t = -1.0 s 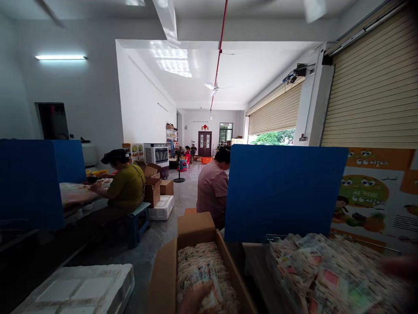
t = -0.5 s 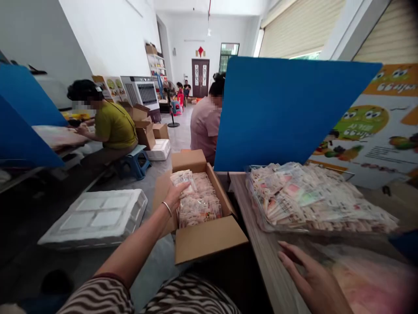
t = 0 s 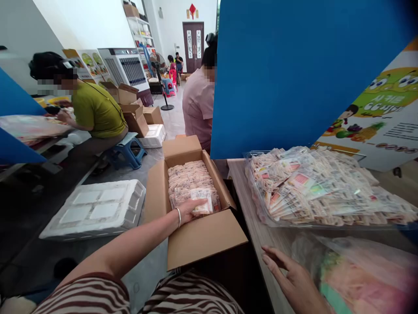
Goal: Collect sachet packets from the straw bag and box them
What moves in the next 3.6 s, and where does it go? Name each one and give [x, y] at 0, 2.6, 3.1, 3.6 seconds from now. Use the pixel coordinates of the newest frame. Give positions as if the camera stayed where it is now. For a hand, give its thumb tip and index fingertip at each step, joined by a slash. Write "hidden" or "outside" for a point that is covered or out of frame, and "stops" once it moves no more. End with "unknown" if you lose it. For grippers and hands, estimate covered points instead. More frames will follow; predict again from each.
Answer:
stack of sachet packets: [202, 201] [190, 200] [189, 208] [186, 221]
plastic bag of colorful straws: [362, 279] hidden hidden [365, 294]

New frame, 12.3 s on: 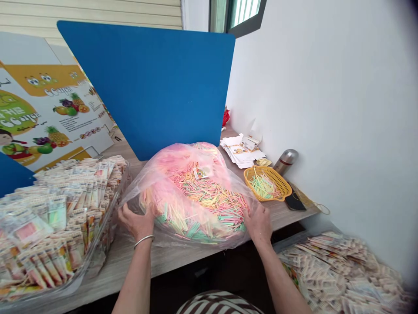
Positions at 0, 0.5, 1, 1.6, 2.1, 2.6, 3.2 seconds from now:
plastic bag of colorful straws: [193, 197] [196, 193] [192, 190] [197, 184] [201, 183] [205, 187] [201, 185]
left hand: [151, 202]/[128, 203] [151, 195]/[131, 189] [161, 188]/[159, 189] [205, 209]/[210, 208] [201, 206]/[203, 208] [219, 231]/[219, 244] [184, 177]/[185, 182]
right hand: [248, 209]/[257, 203] [251, 197]/[250, 201] [220, 192]/[229, 194] [262, 177]/[259, 184] [251, 208]/[251, 209] [280, 189]/[283, 186] [255, 234]/[248, 230]

